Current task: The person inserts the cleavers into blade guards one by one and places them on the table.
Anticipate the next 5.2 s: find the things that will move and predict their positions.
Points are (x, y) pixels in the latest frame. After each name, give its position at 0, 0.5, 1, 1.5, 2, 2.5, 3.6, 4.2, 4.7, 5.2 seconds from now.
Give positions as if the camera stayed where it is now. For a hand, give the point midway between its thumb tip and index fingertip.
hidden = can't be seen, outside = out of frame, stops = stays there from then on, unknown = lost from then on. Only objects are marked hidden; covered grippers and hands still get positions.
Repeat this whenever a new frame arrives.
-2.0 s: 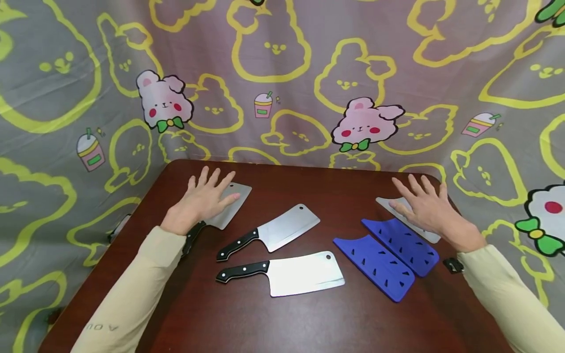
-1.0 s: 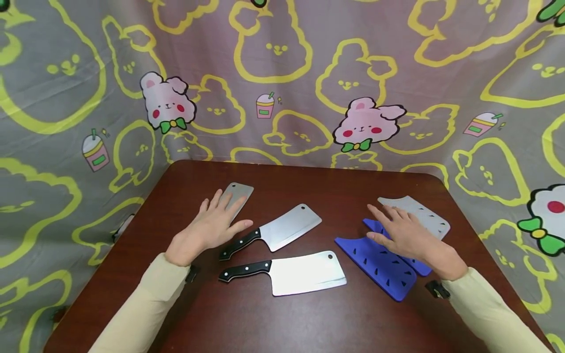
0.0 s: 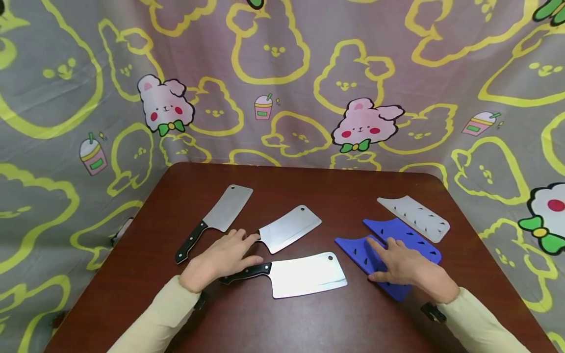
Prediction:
steel cleaver with black handle: (293, 276) (293, 276) (293, 275) (289, 274) (288, 263) (287, 230) (282, 193) (284, 190) (283, 190) (290, 198)
blue perforated blade guard: (380, 266) (379, 265) (374, 259) (381, 244) (382, 230) (387, 218) (382, 205) (380, 208) (379, 210) (385, 215)
left hand: (259, 249) (262, 268) (262, 270) (260, 266) (258, 251) (262, 231) (252, 197) (250, 194) (251, 195) (257, 202)
right hand: (369, 260) (371, 258) (371, 246) (375, 236) (379, 219) (387, 205) (398, 190) (399, 192) (399, 194) (407, 196)

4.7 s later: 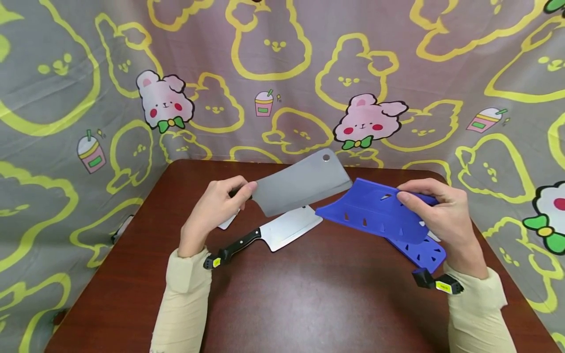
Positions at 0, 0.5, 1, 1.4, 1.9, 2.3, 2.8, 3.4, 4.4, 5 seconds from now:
steel cleaver with black handle: (284, 189) (291, 197) (287, 228) (283, 247) (283, 227) (286, 224) (289, 225) (307, 234) (310, 235) (319, 252)
blue perforated blade guard: (381, 210) (388, 215) (390, 228) (386, 238) (385, 218) (385, 210) (386, 210) (340, 227) (337, 233) (341, 251)
left hand: (251, 194) (258, 201) (251, 225) (250, 240) (254, 225) (254, 222) (257, 221) (275, 229) (284, 234) (286, 251)
right hand: (402, 194) (411, 195) (413, 204) (400, 212) (416, 194) (414, 181) (416, 183) (364, 201) (357, 216) (360, 238)

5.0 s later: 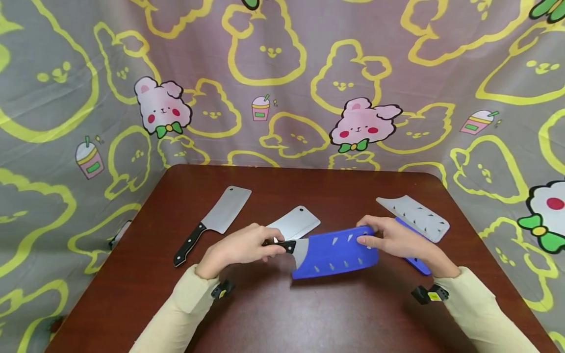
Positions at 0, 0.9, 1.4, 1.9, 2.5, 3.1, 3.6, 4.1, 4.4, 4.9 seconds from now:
steel cleaver with black handle: (317, 254) (326, 280) stops
steel cleaver with black handle: (278, 231) (278, 231) (278, 231) (278, 231) (278, 231) (276, 237) (278, 238) (279, 237) (282, 231) (291, 219)
blue perforated blade guard: (339, 253) (344, 280) stops
blue perforated blade guard: (405, 244) (405, 244) (405, 244) (405, 244) (405, 244) (405, 244) (398, 238) (388, 232) (389, 224) (390, 212)
left hand: (283, 253) (273, 261) (251, 244) (246, 237) (246, 244) (240, 246) (241, 248) (247, 238) (253, 234) (262, 223)
right hand: (357, 239) (373, 246) (396, 240) (402, 239) (411, 247) (417, 247) (418, 244) (409, 235) (409, 225) (411, 202)

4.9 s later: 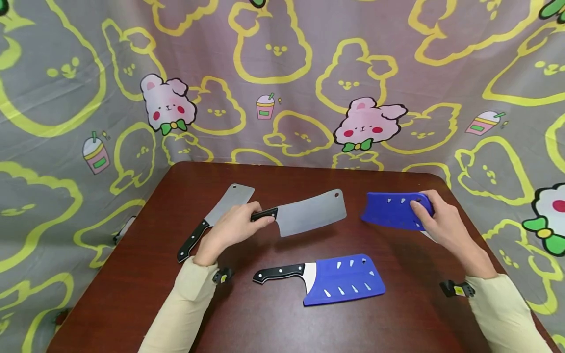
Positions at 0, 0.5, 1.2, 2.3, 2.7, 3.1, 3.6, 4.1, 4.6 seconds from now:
steel cleaver with black handle: (296, 217) (305, 204) (307, 192) (302, 187) (302, 185) (303, 184) (306, 194) (300, 222) (296, 225)
blue perforated blade guard: (396, 211) (401, 198) (398, 192) (396, 191) (396, 189) (397, 187) (401, 193) (393, 205) (388, 207)
left hand: (266, 221) (271, 209) (271, 198) (265, 199) (266, 198) (268, 198) (268, 207) (266, 226) (263, 229)
right hand: (415, 202) (425, 178) (429, 168) (432, 167) (435, 167) (439, 165) (440, 168) (424, 170) (415, 172)

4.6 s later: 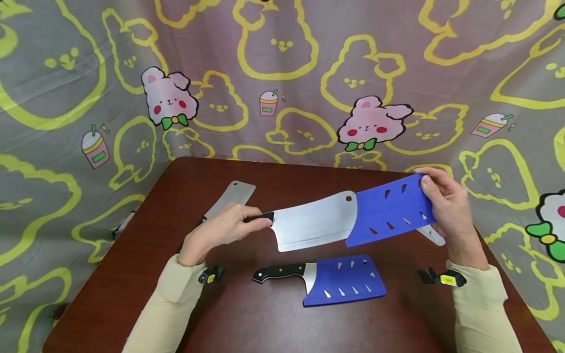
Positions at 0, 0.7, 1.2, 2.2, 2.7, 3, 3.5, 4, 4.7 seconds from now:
steel cleaver with black handle: (299, 226) (305, 235) (305, 234) (313, 236) (317, 235) (316, 235) (327, 233) (342, 228) (354, 231)
blue perforated blade guard: (394, 209) (392, 213) (392, 216) (371, 225) (336, 232) (333, 233) (344, 230) (359, 226) (371, 231)
left hand: (265, 229) (267, 237) (274, 233) (280, 235) (281, 233) (278, 233) (289, 235) (295, 230) (302, 226)
right hand: (421, 175) (421, 173) (421, 179) (399, 195) (365, 203) (353, 211) (367, 208) (382, 208) (392, 218)

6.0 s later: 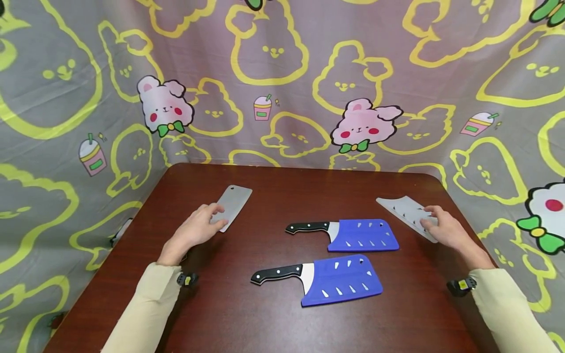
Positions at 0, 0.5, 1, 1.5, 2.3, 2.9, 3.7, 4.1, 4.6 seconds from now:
steel cleaver with black handle: (221, 214) (221, 214) (221, 214) (220, 216) (225, 214) (241, 207) (277, 204) (285, 200) (290, 195)
white perforated blade guard: (415, 218) (415, 218) (414, 217) (412, 217) (412, 211) (403, 203) (390, 194) (385, 194) (381, 192)
left hand: (225, 216) (211, 221) (205, 228) (202, 232) (206, 231) (221, 219) (252, 214) (258, 212) (259, 208)
right hand: (424, 215) (427, 220) (426, 223) (426, 224) (428, 212) (421, 196) (416, 175) (415, 171) (416, 165)

